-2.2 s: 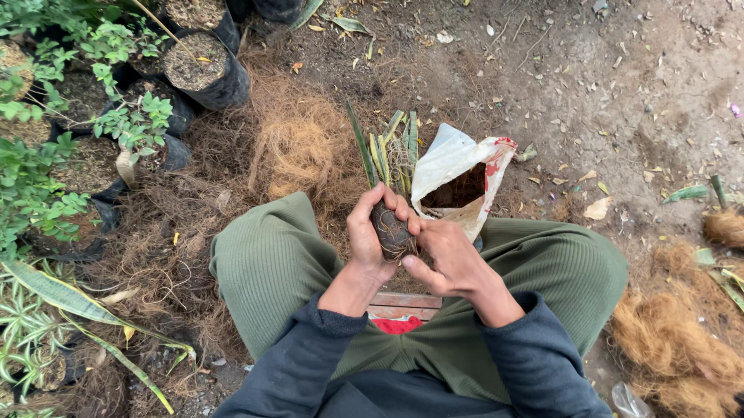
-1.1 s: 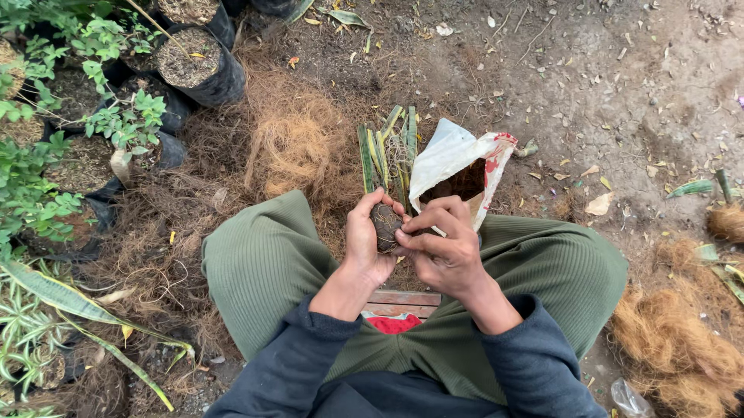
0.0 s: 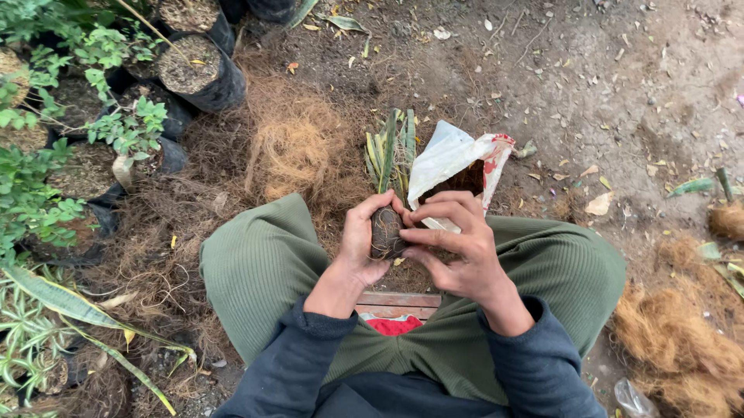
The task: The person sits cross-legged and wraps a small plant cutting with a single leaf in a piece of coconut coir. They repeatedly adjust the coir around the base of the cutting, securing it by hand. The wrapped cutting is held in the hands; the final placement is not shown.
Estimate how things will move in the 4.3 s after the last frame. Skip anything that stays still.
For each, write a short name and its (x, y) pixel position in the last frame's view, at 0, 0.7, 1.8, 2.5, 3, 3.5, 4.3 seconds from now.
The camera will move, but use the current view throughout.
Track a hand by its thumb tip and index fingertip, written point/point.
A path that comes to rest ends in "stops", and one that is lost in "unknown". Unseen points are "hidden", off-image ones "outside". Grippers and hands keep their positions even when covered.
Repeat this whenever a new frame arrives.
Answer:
left hand: (386, 190)/(397, 204) (396, 195)/(405, 211) (365, 189)/(380, 201) (356, 193)/(377, 205) (366, 194)/(386, 206) (364, 194)/(388, 210) (359, 197)/(393, 213)
right hand: (408, 255)/(407, 231) (408, 249)/(425, 220) (388, 248)/(392, 230) (389, 257)/(386, 229) (393, 255)/(387, 229) (393, 258)/(386, 226) (396, 264)/(385, 231)

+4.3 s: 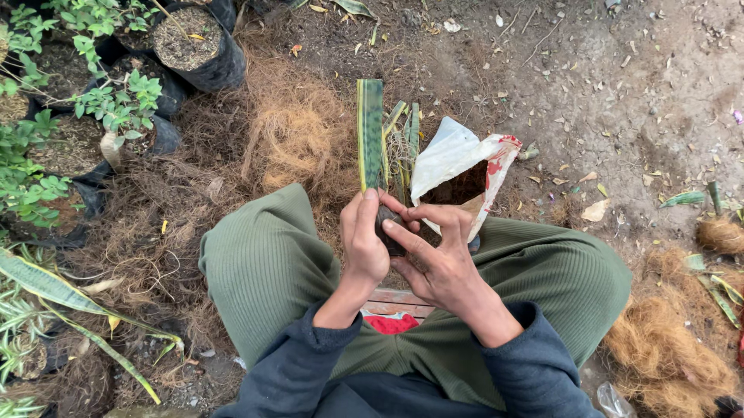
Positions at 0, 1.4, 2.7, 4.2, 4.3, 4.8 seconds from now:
snake plant leaf cutting with soil root ball: (387, 222) (400, 238) (378, 230) (384, 233) (386, 233) (390, 240)
left hand: (363, 192)/(396, 210) (360, 192)/(423, 221) (354, 179)/(372, 203) (369, 188)/(383, 210) (369, 189)/(385, 213) (375, 189)/(390, 217)
right hand: (396, 262)/(388, 229) (389, 284)/(394, 222) (388, 282)/(422, 207) (406, 255)/(403, 237) (406, 258)/(405, 237) (409, 263)/(428, 218)

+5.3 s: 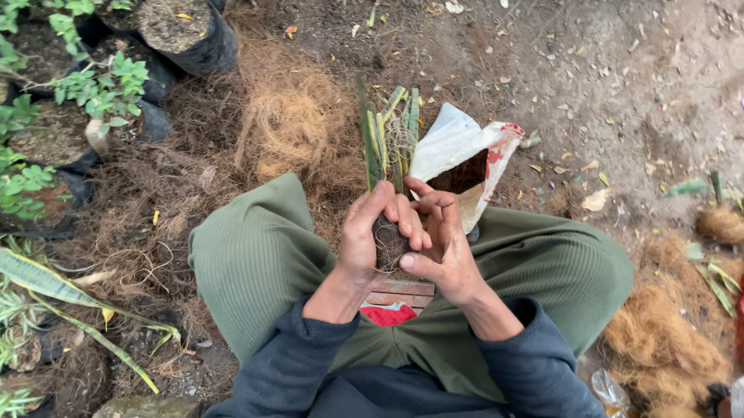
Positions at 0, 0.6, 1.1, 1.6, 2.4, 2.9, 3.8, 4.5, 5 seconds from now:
snake plant leaf cutting with soil root ball: (387, 235) (375, 215) (376, 214) (381, 213) (387, 217) (386, 218) (386, 229) stops
left hand: (374, 183)/(389, 215) (342, 174)/(363, 194) (349, 177)/(367, 193) (355, 176)/(376, 194) (364, 176)/(383, 195) (361, 176)/(381, 195) (360, 190)/(380, 215) stops
right hand: (401, 264)/(420, 198) (404, 238)/(404, 194) (391, 246)/(394, 226) (392, 246)/(393, 227) (394, 248)/(393, 233) (390, 252)/(409, 233) (413, 263)/(426, 195) (413, 253)/(399, 232) (411, 252)/(403, 240)

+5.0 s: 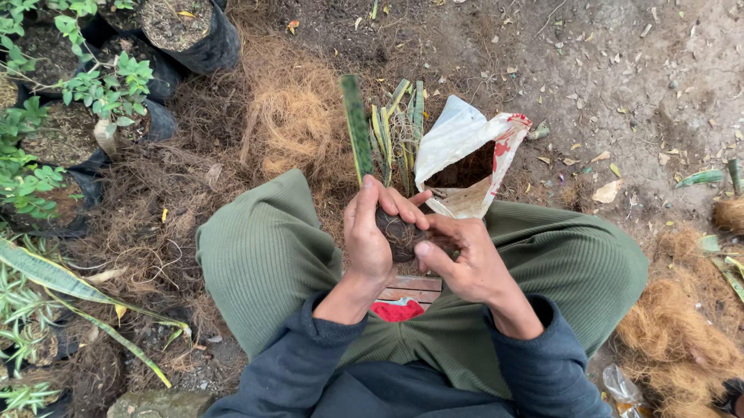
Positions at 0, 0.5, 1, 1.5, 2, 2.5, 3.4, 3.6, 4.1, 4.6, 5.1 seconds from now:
snake plant leaf cutting with soil root ball: (395, 229) (399, 232) (386, 204) (398, 211) (398, 216) (394, 217) (396, 219) (395, 220) (397, 222) (398, 224) (392, 220)
left hand: (364, 181)/(388, 210) (373, 180)/(394, 211) (409, 184)/(400, 187) (396, 176)/(398, 187) (386, 176)/(400, 189) (381, 183)/(394, 195) (383, 185)/(396, 196) (390, 183)/(409, 193) (390, 187)/(412, 194) (393, 188)/(420, 194) (388, 187)/(418, 196)
right hand: (418, 247)/(409, 235) (415, 244)/(416, 236) (409, 227)/(419, 208) (410, 228)/(440, 191) (421, 257)/(420, 212) (402, 249)/(405, 219) (404, 246)/(408, 227) (415, 260)/(410, 233) (420, 253)/(410, 231) (411, 243)/(409, 228) (402, 238)/(406, 226)

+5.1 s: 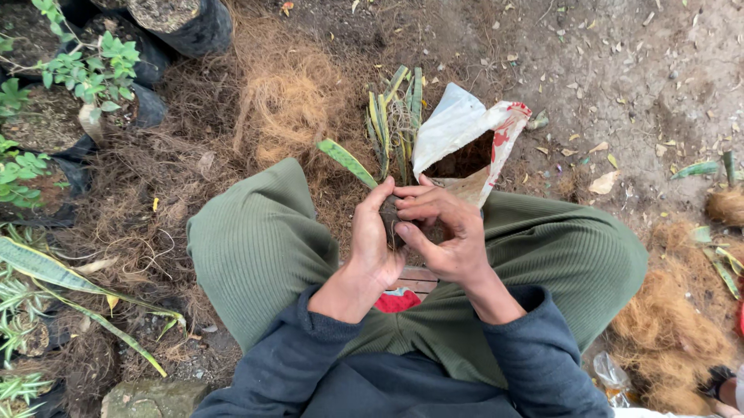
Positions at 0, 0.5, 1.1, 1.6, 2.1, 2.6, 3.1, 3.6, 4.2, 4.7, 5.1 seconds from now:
snake plant leaf cutting with soil root ball: (389, 210) (393, 213) (393, 213) (378, 206) (376, 204) (380, 199) (381, 195) (379, 192) (399, 211) (378, 218) (378, 214)
left hand: (386, 177)/(416, 186) (388, 175)/(421, 182) (363, 175)/(389, 187) (361, 165)/(377, 176) (346, 166)/(369, 177) (347, 165)/(376, 174) (343, 167)/(376, 172) (346, 169)/(376, 170) (387, 172)/(405, 190) (374, 176)/(379, 191) (376, 176)/(383, 194)
right hand: (400, 229)/(403, 216) (403, 239)/(401, 220) (400, 251)/(419, 205) (398, 239)/(404, 206) (396, 238)/(403, 210) (399, 223)/(407, 202) (402, 221)/(408, 200) (390, 222)/(408, 200) (424, 232)/(442, 174) (506, 184)/(496, 150) (548, 108)/(535, 104)

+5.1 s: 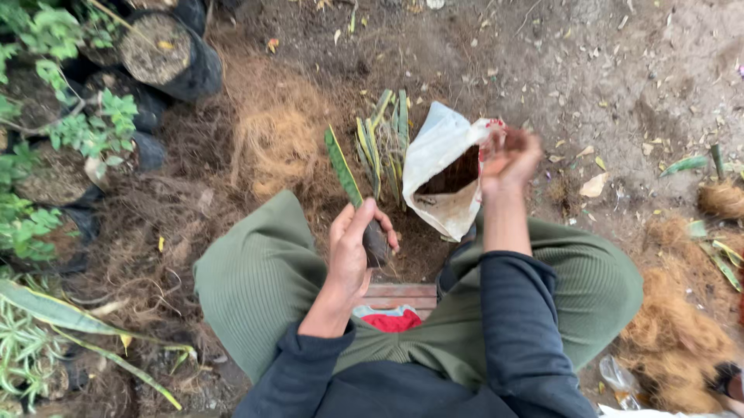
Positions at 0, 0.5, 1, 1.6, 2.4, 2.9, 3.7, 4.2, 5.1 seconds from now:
snake plant leaf cutting with soil root ball: (372, 238) (355, 246) (354, 262) (356, 245) (381, 225) (379, 244) (390, 230) (399, 229) (409, 238)
left hand: (367, 202)/(376, 218) (352, 218)/(357, 225) (348, 235)/(355, 243) (339, 216)/(359, 228) (358, 195)/(386, 208) (334, 221)/(395, 224) (349, 199)/(380, 187) (359, 198)/(388, 189) (370, 208)/(399, 197)
right hand: (529, 122)/(517, 119) (416, 174)/(424, 159) (399, 157)/(415, 128) (430, 160)/(439, 160) (395, 236)/(403, 221) (384, 265)/(369, 221) (386, 240)/(381, 215) (389, 228)/(382, 213) (394, 236)/(393, 229)

